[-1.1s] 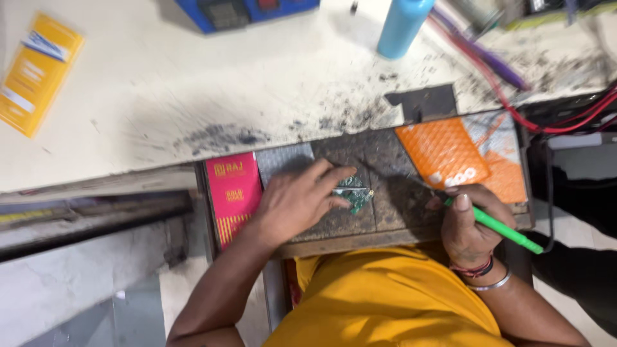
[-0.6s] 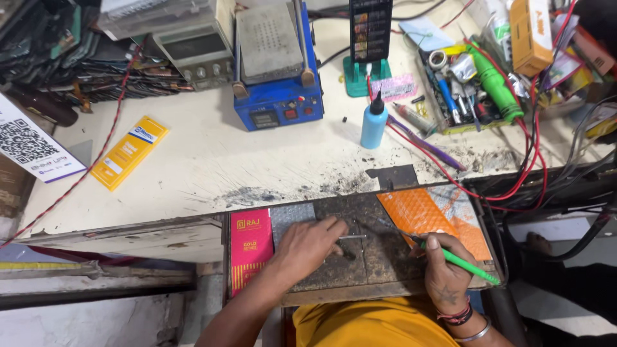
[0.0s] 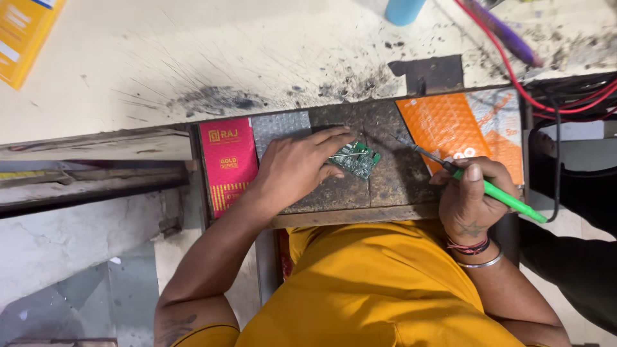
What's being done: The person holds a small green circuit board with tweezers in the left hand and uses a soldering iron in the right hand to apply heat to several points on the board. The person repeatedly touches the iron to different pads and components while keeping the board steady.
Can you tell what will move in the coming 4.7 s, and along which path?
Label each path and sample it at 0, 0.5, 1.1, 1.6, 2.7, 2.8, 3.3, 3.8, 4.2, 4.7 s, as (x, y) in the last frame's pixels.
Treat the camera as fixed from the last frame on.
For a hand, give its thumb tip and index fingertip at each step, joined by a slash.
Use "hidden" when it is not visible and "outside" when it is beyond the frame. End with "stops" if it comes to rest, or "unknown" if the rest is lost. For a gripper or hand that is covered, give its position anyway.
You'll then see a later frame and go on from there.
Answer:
small green circuit board: (357, 158) (373, 158) (384, 153) (367, 128) (363, 144) (363, 144) (365, 146) (365, 143) stops
green-handled soldering iron: (476, 181) (495, 195) (502, 198) (501, 201) (468, 198) (465, 197) (469, 211) (467, 201) (459, 195) (457, 205)
thin metal tweezers: (345, 155) (361, 157) (372, 171) (335, 146) (334, 148) (334, 147) (337, 150) (341, 149) (336, 144) (333, 145)
left hand: (342, 176)/(349, 136) (361, 171)/(369, 135) (370, 180)/(378, 149) (340, 150)/(364, 147) (351, 157)/(356, 152) (352, 155)/(356, 152) (357, 159)/(359, 151) (356, 153)/(355, 146) (354, 150)/(354, 146) (350, 146)/(352, 140)
right hand: (477, 169)/(464, 167) (501, 185)/(492, 183) (517, 193)/(509, 189) (514, 193)/(508, 190) (470, 192)/(467, 187) (458, 193)/(462, 188) (455, 195)/(461, 196) (447, 184)/(455, 192) (440, 180)/(448, 181) (437, 190)/(447, 190)

